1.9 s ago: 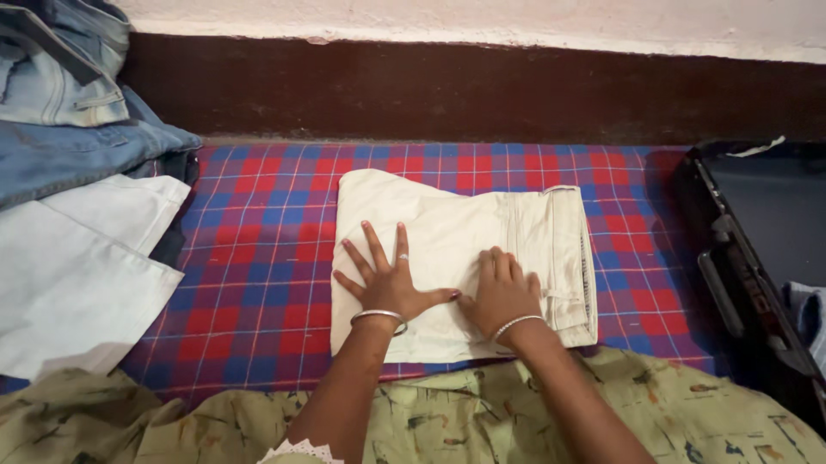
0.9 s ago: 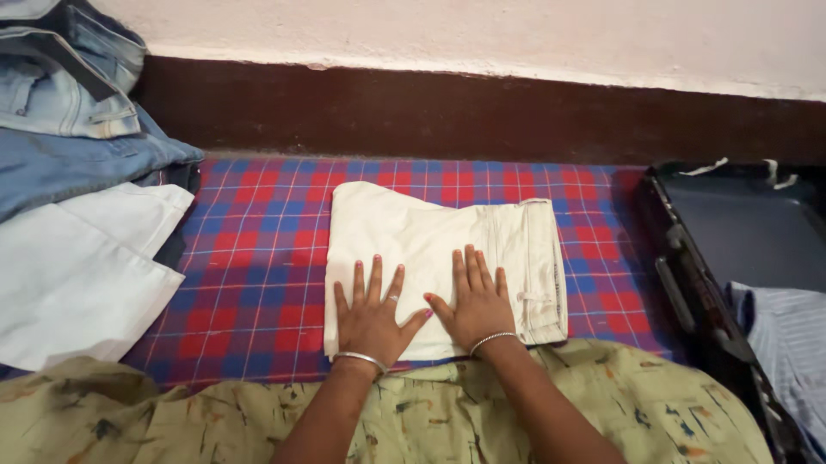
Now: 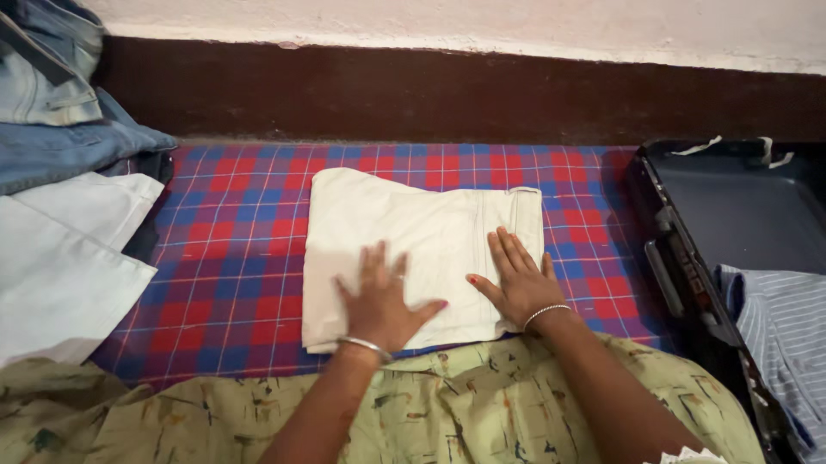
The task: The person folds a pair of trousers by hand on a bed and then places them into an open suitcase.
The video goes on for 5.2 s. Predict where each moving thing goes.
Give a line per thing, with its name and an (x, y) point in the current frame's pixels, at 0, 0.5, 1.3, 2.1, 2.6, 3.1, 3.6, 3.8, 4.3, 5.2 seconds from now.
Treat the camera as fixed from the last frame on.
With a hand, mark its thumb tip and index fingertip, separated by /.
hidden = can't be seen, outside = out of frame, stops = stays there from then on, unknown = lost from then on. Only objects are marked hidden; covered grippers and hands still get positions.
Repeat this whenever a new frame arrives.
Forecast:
left hand: (441, 302)/(392, 260) (478, 313)/(455, 255) (411, 317)/(400, 268) (362, 272)/(349, 236) (349, 272)/(332, 234) (351, 275)/(331, 234) (348, 278)/(329, 237) (348, 278)/(329, 237) (349, 284)/(324, 244) (332, 266)/(310, 265)
right hand: (472, 279)/(495, 234) (478, 259)/(511, 225) (440, 278)/(460, 236) (373, 303)/(383, 259) (342, 240)/(358, 200) (422, 230)/(447, 189) (472, 232)/(521, 207) (476, 249)/(523, 224) (478, 258)/(524, 234) (460, 278)/(489, 241)

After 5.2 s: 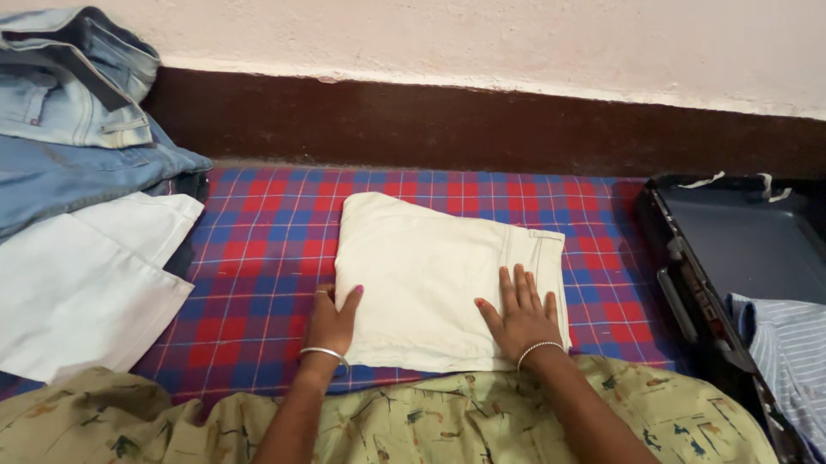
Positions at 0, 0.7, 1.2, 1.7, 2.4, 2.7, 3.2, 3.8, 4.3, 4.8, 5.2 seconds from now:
cream folded trousers: (450, 289) (440, 280) (418, 285) (425, 281) stops
left hand: (356, 288)/(333, 287) (357, 283)/(358, 286) (336, 310)/(324, 314) (413, 333)/(382, 279) (400, 359)/(387, 290) (398, 354)/(388, 288) (381, 366)/(392, 296) (367, 362)/(383, 292) (361, 356)/(368, 294) (393, 351)/(370, 296) (407, 332)/(377, 291)
right hand: (479, 302)/(505, 267) (524, 282)/(532, 278) (488, 279)/(513, 245) (438, 311)/(462, 266) (402, 335)/(424, 289) (398, 333)/(418, 287) (383, 351)/(403, 298) (377, 350)/(402, 302) (372, 353)/(399, 302) (400, 343)/(394, 309) (415, 344)/(404, 306)

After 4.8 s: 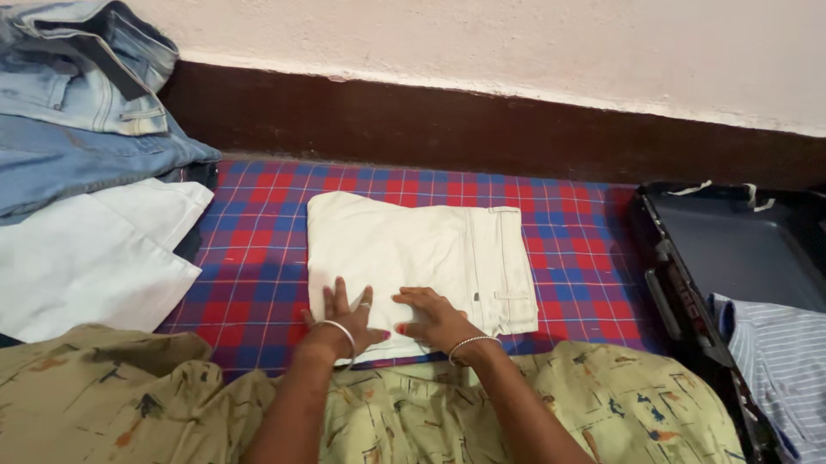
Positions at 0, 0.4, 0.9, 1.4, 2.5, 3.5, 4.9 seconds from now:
cream folded trousers: (419, 276) (419, 276) (419, 276) (419, 276) (423, 273) (424, 283) outside
left hand: (389, 341)/(369, 288) (404, 323)/(376, 283) (407, 332)/(371, 280) (409, 332)/(369, 281) (349, 302)/(332, 274) (348, 288)/(349, 287) outside/(821, 295)
right hand: (396, 332)/(392, 300) (410, 335)/(401, 298) (417, 333)/(397, 295) (460, 313)/(452, 285) (506, 312)/(515, 276) (509, 278)/(513, 280) outside

